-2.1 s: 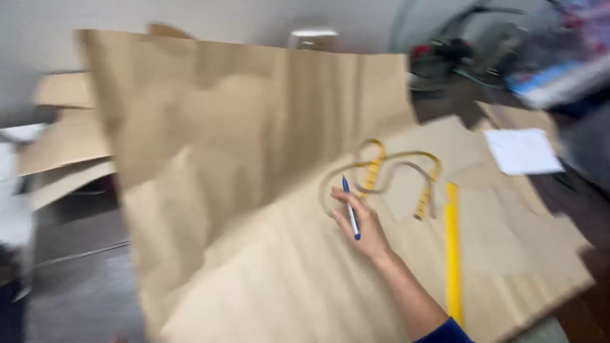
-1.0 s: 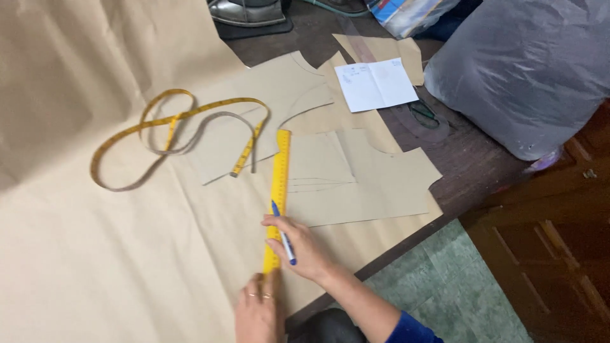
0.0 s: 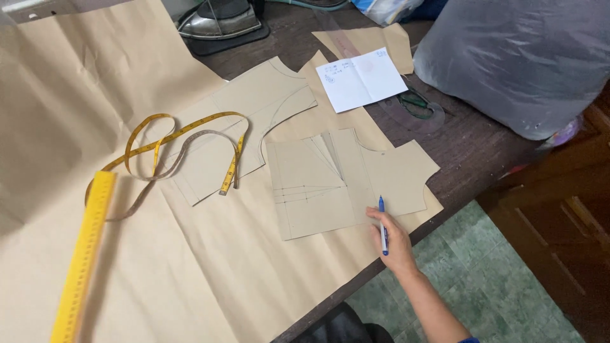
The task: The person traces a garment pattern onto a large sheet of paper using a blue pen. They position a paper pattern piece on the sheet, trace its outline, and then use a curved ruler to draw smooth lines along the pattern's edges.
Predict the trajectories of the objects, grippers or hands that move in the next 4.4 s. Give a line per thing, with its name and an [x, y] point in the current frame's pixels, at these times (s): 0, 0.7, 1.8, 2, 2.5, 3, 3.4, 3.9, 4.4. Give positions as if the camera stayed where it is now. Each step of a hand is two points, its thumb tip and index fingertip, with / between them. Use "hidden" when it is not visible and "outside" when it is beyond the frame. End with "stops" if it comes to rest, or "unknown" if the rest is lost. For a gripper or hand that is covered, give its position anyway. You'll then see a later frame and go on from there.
blue and white pen: [383, 226] [388, 222] [458, 158] [462, 157] [448, 164] [439, 178] [396, 210] [398, 204] [402, 204]
yellow straight ruler: [80, 267] [134, 183] stops
paper bodice pattern piece with darts: [345, 181] [350, 179] [343, 186] [344, 185] [335, 206] [324, 224] [336, 225] stops
left hand: [141, 297]/[143, 290] [280, 211]/[261, 208] [291, 226]/[274, 231] [291, 226]/[278, 230] [280, 260]/[268, 262] [283, 284]/[277, 289] [290, 286]/[285, 292] [293, 284]/[287, 289] [292, 283]/[285, 300]
right hand: [372, 227]/[366, 214] [382, 224]/[371, 215] [437, 160]/[441, 156] [439, 160]/[445, 154] [428, 169]/[430, 162] [423, 180]/[424, 170] [384, 224]/[382, 204] [386, 218]/[385, 198] [389, 221]/[388, 199]

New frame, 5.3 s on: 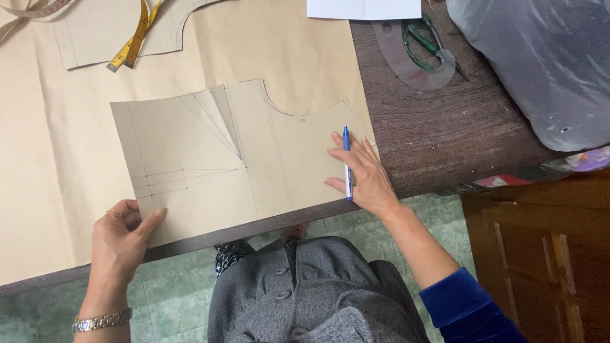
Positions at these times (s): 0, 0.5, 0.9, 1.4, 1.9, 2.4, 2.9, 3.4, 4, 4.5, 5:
right hand: [326, 182]/[330, 153] [325, 183]/[330, 153] [326, 182]/[330, 154] [328, 185]/[330, 154] [332, 185]/[333, 153] [332, 184]/[333, 153] [331, 188]/[330, 152] [337, 189]/[332, 154] [339, 189]/[333, 154] stops

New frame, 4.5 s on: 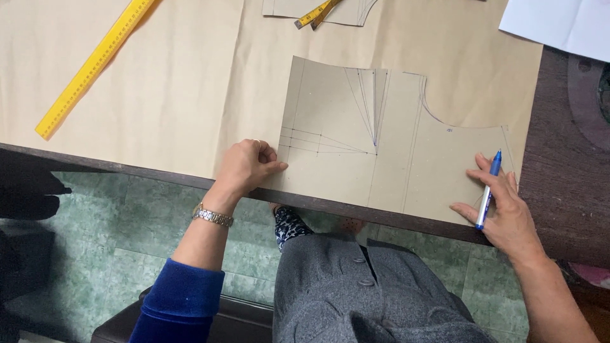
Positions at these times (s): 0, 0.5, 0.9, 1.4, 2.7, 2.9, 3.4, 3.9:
left hand: [285, 166]/[272, 167] [285, 167]/[273, 168] [286, 167]/[275, 169] [288, 167]/[276, 169] [282, 171]/[300, 151] [298, 175]/[302, 154] [376, 194]/[371, 131] [380, 194]/[376, 126]
right hand: [456, 211]/[467, 176] [457, 214]/[469, 176] [462, 212]/[474, 176] [463, 212]/[475, 176] [453, 208]/[469, 173] [449, 206]/[468, 171] [452, 207]/[471, 173] [447, 195]/[467, 170]

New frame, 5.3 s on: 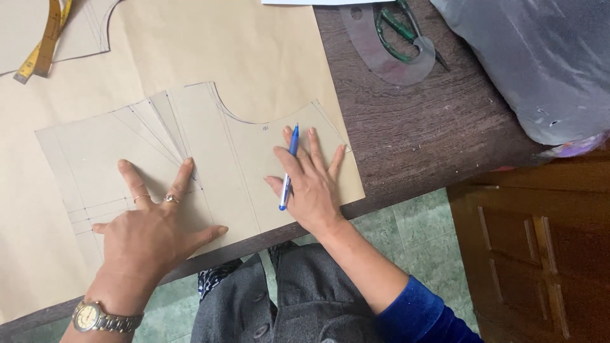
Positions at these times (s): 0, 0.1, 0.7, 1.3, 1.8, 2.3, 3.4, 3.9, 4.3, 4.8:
blue and white pen: [290, 167] [290, 166] [355, 126] [357, 131] [367, 123] [373, 124] [365, 127] [357, 130] [354, 130] [326, 153]
paper bodice pattern piece with darts: [200, 175] [201, 175] [201, 177] [203, 174] [215, 165] [220, 162] [211, 168] [202, 173] stops
left hand: [227, 230]/[187, 160] [226, 230]/[187, 159] [227, 229]/[188, 160] [232, 228]/[189, 173] [230, 218]/[176, 189] [228, 217]/[173, 191] [238, 222]/[179, 187] [243, 226]/[189, 179] [245, 224]/[191, 170] [246, 224]/[193, 170]
right hand: [265, 179]/[275, 150] [265, 179]/[276, 150] [329, 146]/[343, 127] [336, 137]/[345, 132] [347, 126]/[355, 122] [354, 122]/[362, 118] [349, 129]/[352, 125] [337, 133]/[344, 132] [336, 133]/[343, 133] [319, 143]/[306, 135]

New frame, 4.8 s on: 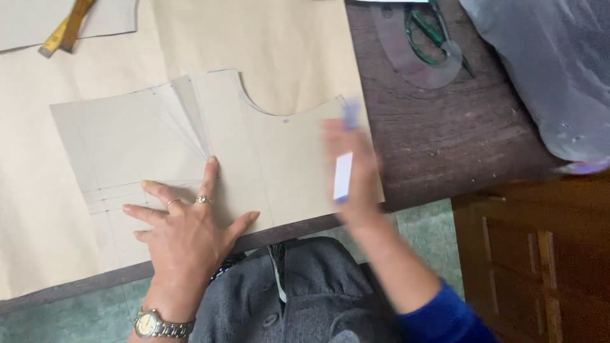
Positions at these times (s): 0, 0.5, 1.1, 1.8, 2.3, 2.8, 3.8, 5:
blue and white pen: [346, 152] [310, 162] [348, 154] [379, 129] [385, 127] [387, 125] [389, 123] [311, 160]
left hand: [258, 218]/[209, 160] [254, 219]/[207, 162] [253, 219]/[207, 164] [256, 216]/[210, 167] [259, 213]/[208, 174] [261, 214]/[206, 174] [263, 219]/[212, 162] [260, 219]/[206, 164]
right hand: [341, 142]/[327, 133] [282, 173]/[302, 140] [323, 157]/[341, 128] [352, 139]/[367, 131] [359, 132]/[372, 127] [363, 132]/[375, 127] [359, 130]/[373, 119] [280, 173]/[299, 143]

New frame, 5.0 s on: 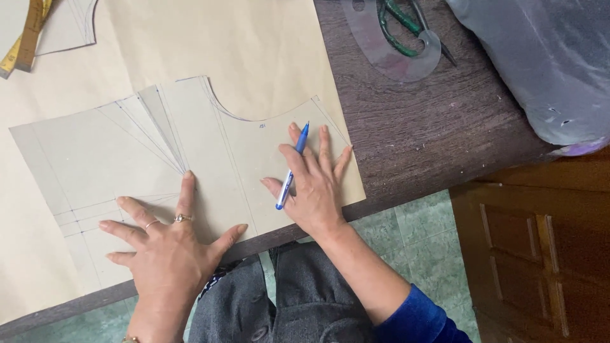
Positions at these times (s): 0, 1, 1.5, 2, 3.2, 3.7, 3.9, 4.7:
blue and white pen: [294, 166] [323, 160] [323, 161] [323, 160] [261, 173] [217, 173] stops
left hand: [244, 230]/[185, 177] [247, 230]/[187, 176] [247, 230]/[188, 176] [247, 230]/[188, 176] [250, 231]/[190, 174] [258, 228]/[193, 173] [244, 223]/[179, 185] [221, 233]/[162, 203]
right hand: [262, 181]/[279, 149] [316, 213]/[297, 155] [316, 213]/[298, 157] [314, 213]/[295, 155] [243, 188]/[229, 158] [201, 197]/[192, 162] [204, 207]/[195, 161] [205, 214]/[197, 161]

